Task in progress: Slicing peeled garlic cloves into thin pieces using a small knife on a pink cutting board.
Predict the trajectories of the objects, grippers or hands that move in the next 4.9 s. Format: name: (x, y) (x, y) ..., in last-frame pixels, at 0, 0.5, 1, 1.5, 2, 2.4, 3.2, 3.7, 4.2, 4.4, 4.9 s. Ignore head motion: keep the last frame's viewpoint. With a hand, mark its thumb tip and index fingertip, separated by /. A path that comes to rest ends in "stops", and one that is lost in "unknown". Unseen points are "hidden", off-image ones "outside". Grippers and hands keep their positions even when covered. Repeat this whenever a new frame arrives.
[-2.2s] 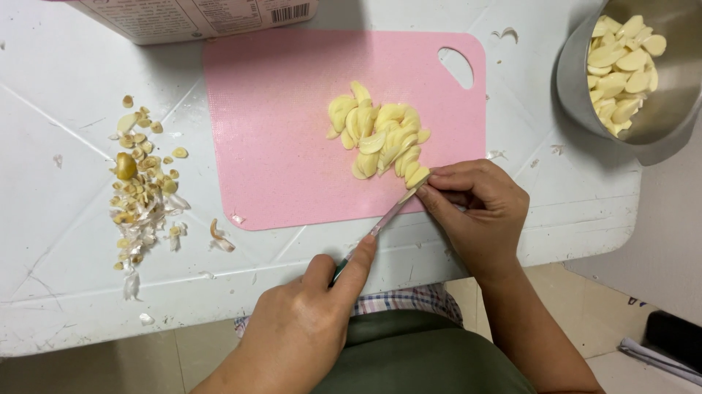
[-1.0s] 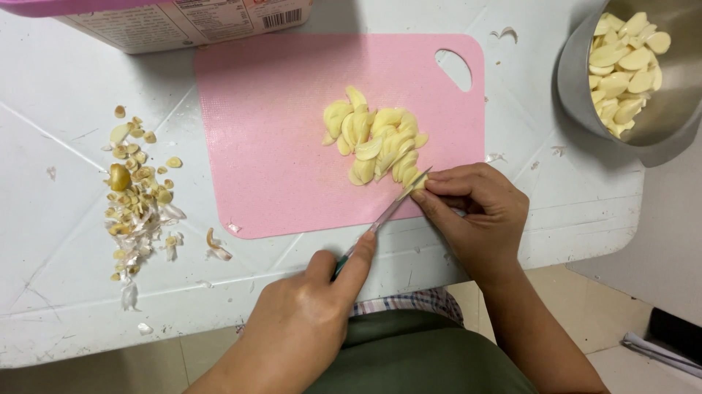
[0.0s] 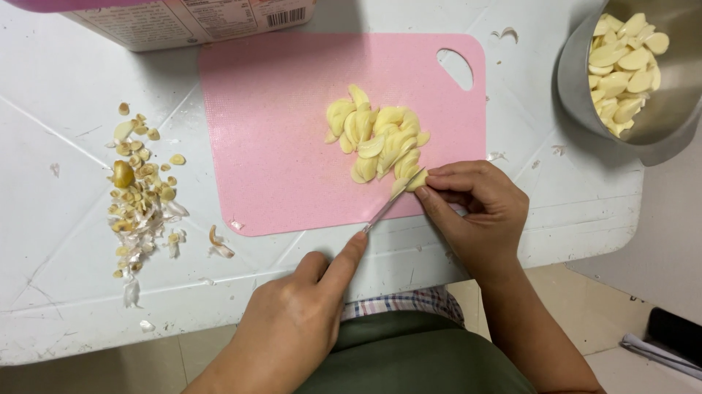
small knife with green handle: (366, 229) (368, 235) (368, 234) (370, 229) (374, 225) (373, 221) (367, 234) (374, 228) (371, 228) (382, 218) (383, 215)
left hand: (335, 289)/(358, 235) (336, 291)/(362, 239) (326, 294)/(361, 240) (333, 287)/(364, 232) (331, 286)/(367, 230) (340, 284)/(367, 224) (329, 296)/(361, 240) (327, 297)/(367, 235) (321, 302)/(365, 235) (343, 284)/(375, 222) (327, 283)/(376, 222)

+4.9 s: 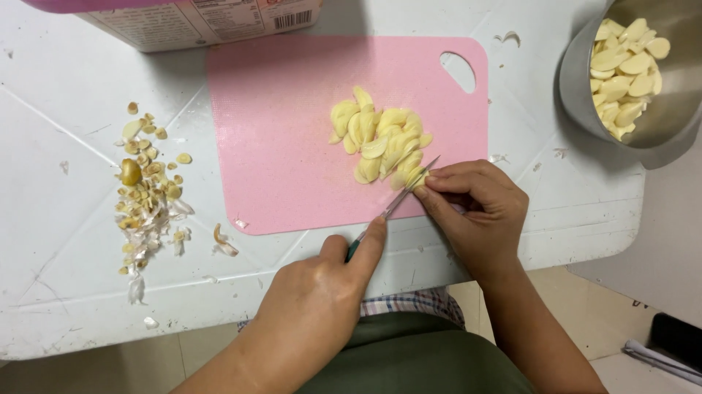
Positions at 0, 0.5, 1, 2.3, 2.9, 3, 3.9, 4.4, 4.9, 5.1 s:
small knife with green handle: (385, 216) (375, 225) (372, 234) (388, 214) (370, 237) (372, 238) (372, 234) (377, 226) (394, 207) (369, 231)
left hand: (328, 283)/(378, 222) (336, 289)/(369, 229) (328, 301)/(365, 239) (344, 280)/(380, 220) (337, 301)/(364, 241) (335, 304)/(365, 243) (334, 295)/(365, 239) (337, 287)/(370, 230) (349, 275)/(389, 213) (334, 296)/(362, 235)

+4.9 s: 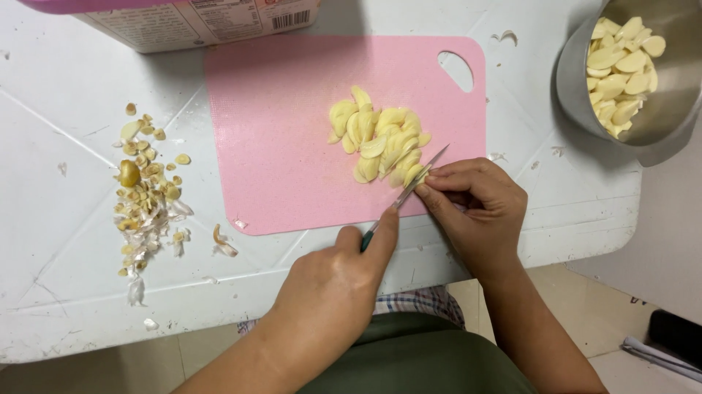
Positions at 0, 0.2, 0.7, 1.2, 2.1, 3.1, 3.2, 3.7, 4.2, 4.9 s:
small knife with green handle: (395, 206) (370, 229) (377, 233) (379, 227) (376, 226) (376, 236) (374, 237) (375, 234) (386, 218) (376, 230)
left hand: (350, 274)/(390, 212) (335, 295)/(363, 233) (341, 297)/(370, 238) (341, 290)/(372, 232) (338, 291)/(370, 232) (341, 301)/(368, 242) (335, 302)/(367, 243) (340, 296)/(370, 239) (344, 282)/(381, 223) (338, 295)/(370, 235)

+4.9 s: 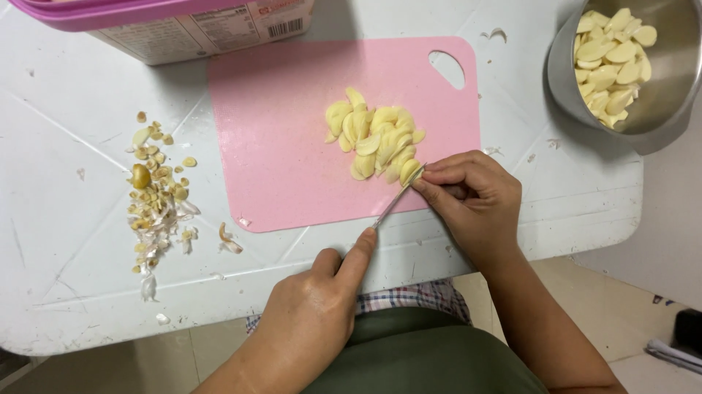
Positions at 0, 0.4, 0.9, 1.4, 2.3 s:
small knife with green handle: (374, 227) (387, 213) (377, 216) (373, 215) (223, 221)
peeled garlic clove: (414, 175) (414, 177) (415, 176) (573, 126) hidden
left hand: (340, 291)/(368, 231) (349, 279)/(382, 218) (335, 282)/(367, 220) (347, 253)/(365, 218) (225, 261)/(205, 217)
right hand: (413, 183)/(425, 178) (414, 183)/(425, 181) (409, 193)/(422, 175) (561, 130)/(599, 125) (467, 97)/(473, 59)

